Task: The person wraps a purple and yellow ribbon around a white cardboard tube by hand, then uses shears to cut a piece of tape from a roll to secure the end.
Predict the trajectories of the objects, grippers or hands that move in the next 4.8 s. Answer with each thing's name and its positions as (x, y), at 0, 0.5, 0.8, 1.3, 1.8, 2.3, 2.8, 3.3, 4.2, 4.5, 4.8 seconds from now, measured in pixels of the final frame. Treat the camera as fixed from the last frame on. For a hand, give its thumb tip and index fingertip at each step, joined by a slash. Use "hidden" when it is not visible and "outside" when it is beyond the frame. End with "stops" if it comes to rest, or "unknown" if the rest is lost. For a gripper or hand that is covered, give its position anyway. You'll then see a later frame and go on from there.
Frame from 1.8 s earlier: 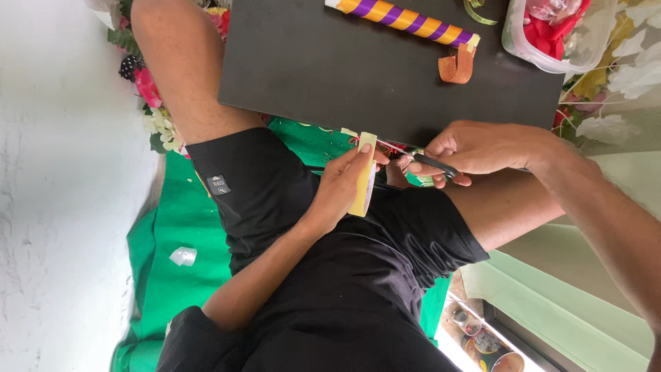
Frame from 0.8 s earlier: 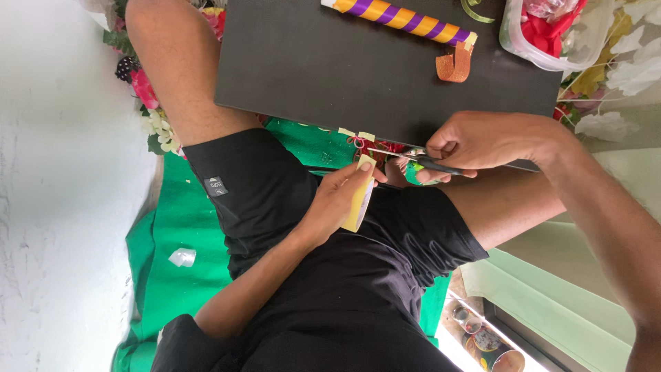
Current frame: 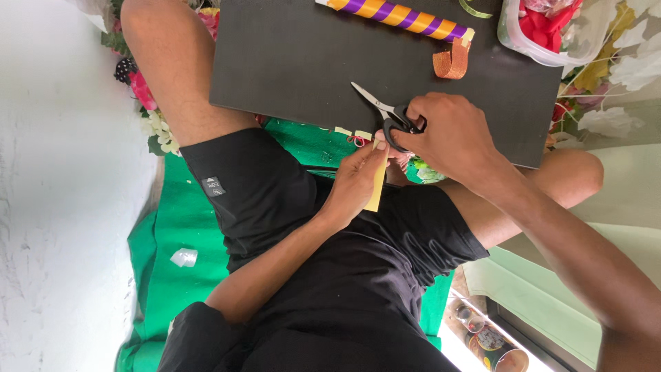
yellow tape roll: (376, 184) (376, 183) (376, 183) (375, 183) (376, 184) (391, 189) (394, 182) stops
black-handled scissors: (389, 114) (405, 123) (443, 164) (426, 155) (426, 153) (435, 121) (416, 115) (409, 114) (455, 160) (450, 158) (445, 155)
left hand: (393, 141)/(406, 148) (383, 147)/(397, 151) (382, 148)/(400, 163) (382, 146)/(401, 159) (385, 148)/(400, 163) (403, 156)/(416, 169) (409, 146)/(416, 152) (414, 148)/(417, 149) (404, 151)/(418, 160) stops
right hand: (396, 134)/(418, 129) (418, 143)/(437, 138) (436, 181)/(492, 172) (417, 167)/(461, 180) (417, 170)/(470, 155) (431, 140)/(470, 146) (425, 132)/(440, 133) (420, 132)/(436, 128) (451, 175)/(498, 181) (447, 173)/(487, 182) (439, 172)/(482, 178)

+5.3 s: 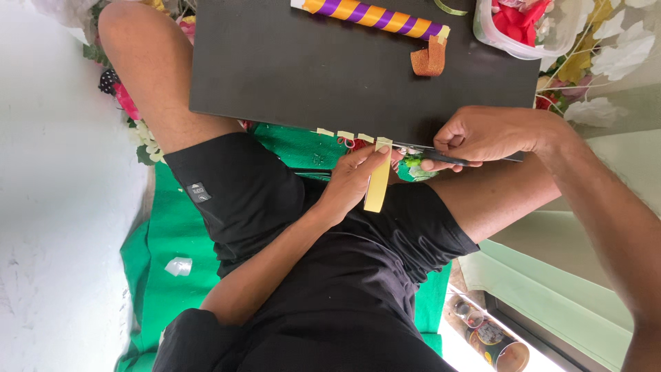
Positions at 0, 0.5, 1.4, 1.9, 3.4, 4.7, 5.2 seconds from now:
yellow tape roll: (377, 182) (377, 183) (379, 197) (394, 181) (392, 186) stops
black-handled scissors: (426, 153) (425, 154) (431, 161) (428, 123) (415, 122) (442, 156) (441, 157)
left hand: (388, 147)/(402, 158) (387, 147)/(402, 158) (394, 169)/(404, 181) (407, 150)/(419, 157) (410, 155)/(412, 158) (405, 155)/(418, 164) (406, 153)/(418, 165)
right hand: (422, 171)/(468, 164) (419, 170)/(465, 166) (431, 177)/(471, 168) (425, 142)/(461, 146) (428, 135)/(440, 127) (433, 174)/(478, 179) (432, 173)/(483, 164)

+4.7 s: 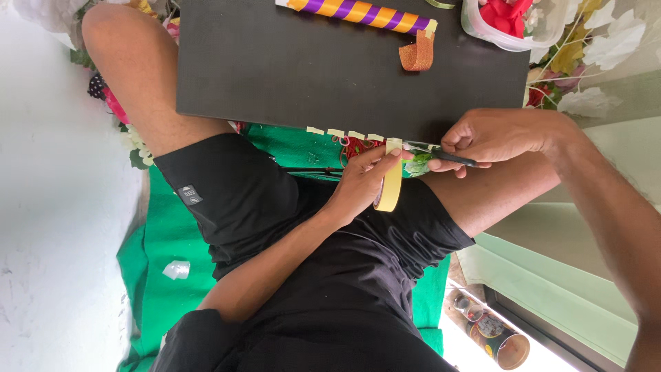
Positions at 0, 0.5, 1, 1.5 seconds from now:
yellow tape roll: (388, 183) (389, 183) (363, 201) (268, 28)
black-handled scissors: (434, 152) (432, 152) (459, 141) (451, 118)
left hand: (397, 152)/(410, 160) (398, 150)/(410, 161) (383, 175)/(396, 175) (290, 26)/outside
right hand: (425, 169)/(470, 174) (425, 169)/(474, 159) (457, 158)/(482, 175) (455, 139)/(475, 131)

